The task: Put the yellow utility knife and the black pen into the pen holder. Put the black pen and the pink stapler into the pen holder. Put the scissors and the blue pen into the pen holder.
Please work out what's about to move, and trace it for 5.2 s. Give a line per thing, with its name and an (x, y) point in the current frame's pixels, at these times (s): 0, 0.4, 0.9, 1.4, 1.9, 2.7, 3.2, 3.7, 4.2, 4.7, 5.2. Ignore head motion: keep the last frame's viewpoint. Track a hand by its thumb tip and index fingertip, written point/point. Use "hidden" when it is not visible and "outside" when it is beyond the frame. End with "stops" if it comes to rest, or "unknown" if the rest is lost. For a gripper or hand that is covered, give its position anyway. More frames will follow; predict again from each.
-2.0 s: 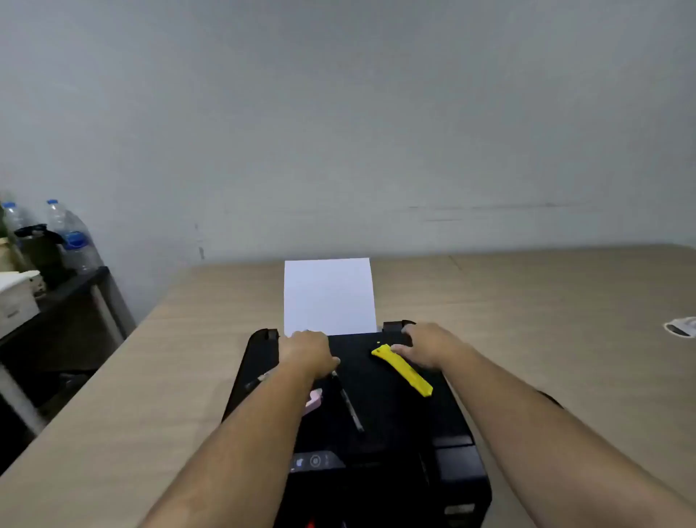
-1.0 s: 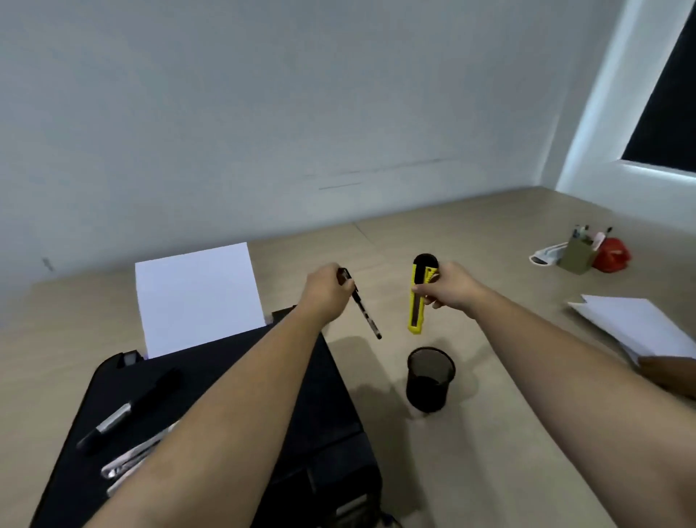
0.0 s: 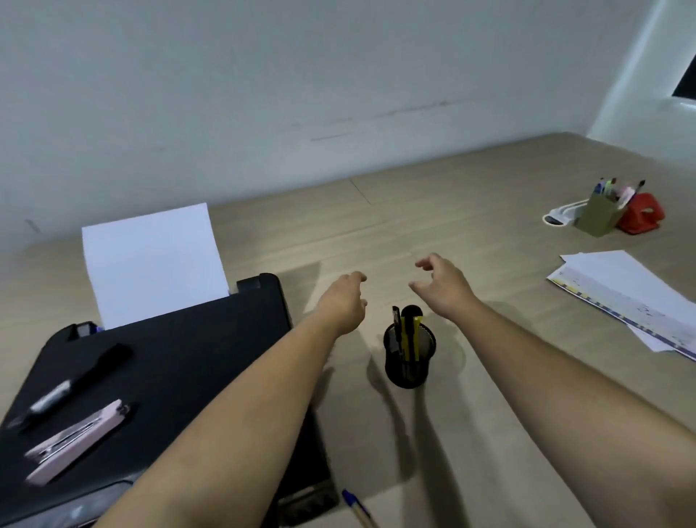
black marker pen: (67, 388) (86, 377) (109, 365) (153, 296) (372, 297) (392, 332) (391, 350) (391, 350) (391, 350) (391, 350) hidden
pink stapler: (76, 441) (76, 441) (69, 439) (228, 309) (417, 317) (409, 351) (406, 360) stops
pink-handled scissors: hidden hidden outside outside outside outside outside outside outside (398, 318) (401, 312)
tan pen with blue ends: (360, 511) (360, 511) (360, 511) (360, 511) (360, 511) (360, 511) (360, 511) (373, 514) (445, 453) (453, 318) (434, 321)
left hand: (362, 297)/(361, 275) (112, 307)/(116, 289) (64, 404)/(55, 398) (143, 317)/(141, 312) (376, 294)/(371, 293) (389, 343)/(379, 322) (409, 451)/(411, 449) outside outside (398, 307)/(392, 305) (402, 300)/(402, 303)
right hand: (409, 282)/(416, 265) (163, 331)/(163, 312) (90, 444)/(87, 421) (235, 307)/(239, 298) (437, 321)/(427, 315) (419, 343)/(414, 331) (409, 375)/(415, 377) outside/(380, 527) (440, 439)/(441, 436) (460, 303)/(453, 309) (429, 314)/(428, 317)

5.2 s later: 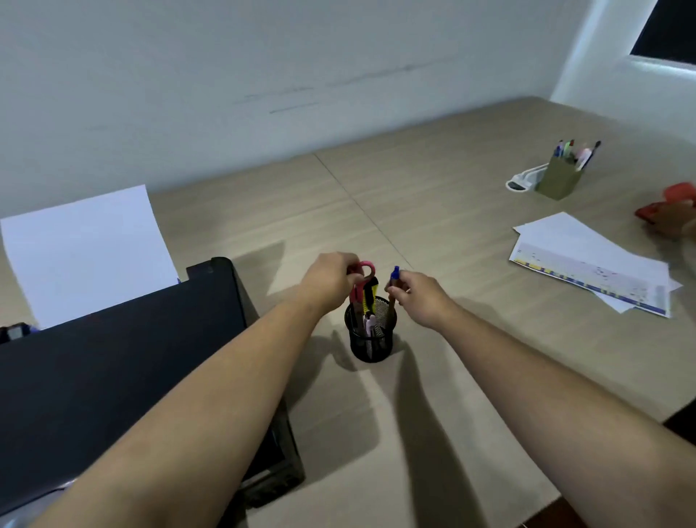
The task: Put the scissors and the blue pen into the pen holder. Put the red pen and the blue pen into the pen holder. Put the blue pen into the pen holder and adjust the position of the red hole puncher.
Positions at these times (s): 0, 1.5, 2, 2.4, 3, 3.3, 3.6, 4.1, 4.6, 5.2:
red pen: outside outside outside outside (333, 290) (370, 293) (378, 299) stops
dark blue pen: hidden outside outside (94, 465) (395, 286) (392, 298) (392, 299) (384, 291) stops
left hand: (358, 275)/(360, 278) outside outside outside (338, 285)/(343, 292) (373, 296)/(371, 291) (380, 308)/(369, 306) (358, 302)/(356, 306) outside outside
right hand: (388, 287)/(388, 290) outside outside (75, 466)/(68, 467) (392, 277)/(391, 282) (389, 296)/(388, 300) (392, 307)/(385, 311) (388, 294)/(398, 278) (67, 343)/(58, 337) outside

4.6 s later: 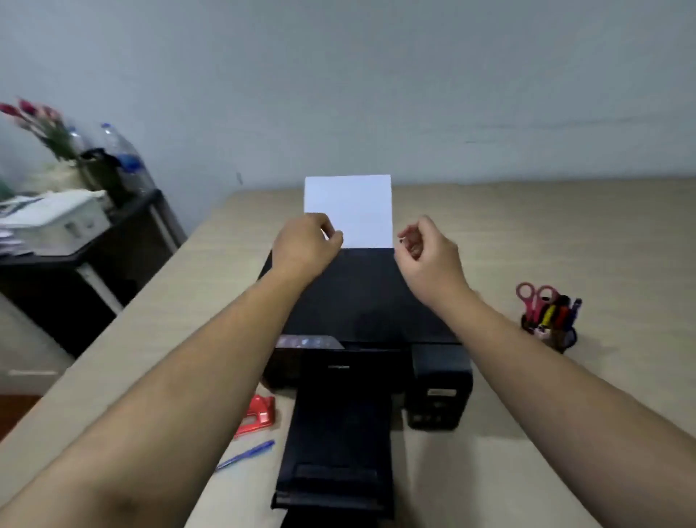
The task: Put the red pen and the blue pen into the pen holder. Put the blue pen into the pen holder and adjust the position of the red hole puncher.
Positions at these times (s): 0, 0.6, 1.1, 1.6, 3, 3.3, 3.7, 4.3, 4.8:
light blue pen: (244, 456) (236, 463) (220, 441) (320, 269) (567, 326) (540, 265) stops
red hole puncher: (256, 415) (230, 414) (193, 400) (210, 255) (553, 397) stops
black mesh pen holder: (549, 336) (549, 336) (549, 336) (549, 336) (549, 336) (549, 336) (541, 348) (512, 306) (508, 297)
left hand: (336, 232)/(333, 241) (224, 408)/(226, 400) (188, 393)/(193, 389) (211, 243)/(212, 244) (545, 380)/(543, 381) (520, 348)/(509, 348) (517, 323)/(523, 325) (490, 293)/(496, 285) (505, 291)/(502, 288)
right hand: (398, 245)/(401, 239) (255, 453)/(252, 449) (236, 421)/(235, 421) (317, 249)/(316, 250) (567, 317)/(565, 326) (559, 317)/(586, 323) (564, 337)/(573, 340) (531, 291)/(538, 292) (541, 280)/(546, 284)

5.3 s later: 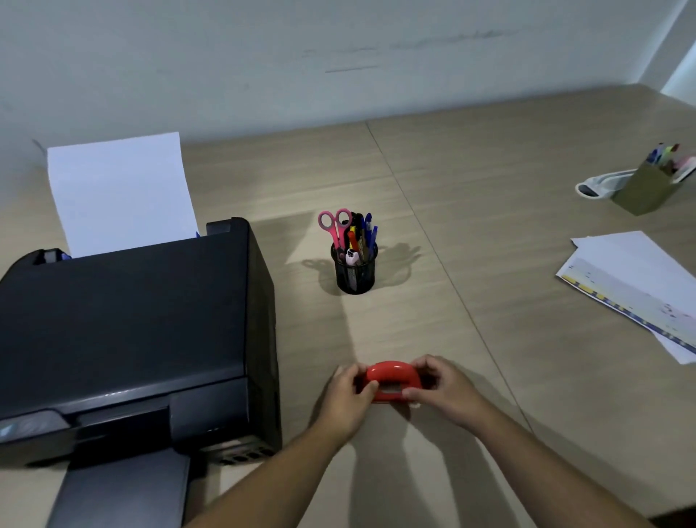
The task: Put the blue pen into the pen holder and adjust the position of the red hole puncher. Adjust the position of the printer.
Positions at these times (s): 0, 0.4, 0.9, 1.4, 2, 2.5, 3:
red hole puncher: (391, 381) (374, 342) (370, 320) stops
black printer: (130, 348) (130, 348) (130, 348) (130, 348) (132, 361) (127, 356) (137, 326)
left hand: (381, 383)/(378, 379) (355, 340)/(350, 336) (349, 321)/(347, 317) (300, 230)/(307, 219) outside outside outside
right hand: (402, 397)/(407, 378) (387, 353)/(391, 346) (382, 327)/(384, 318) (366, 218)/(366, 221) (235, 327)/(271, 312) (225, 335)/(253, 336) (227, 301)/(257, 304)

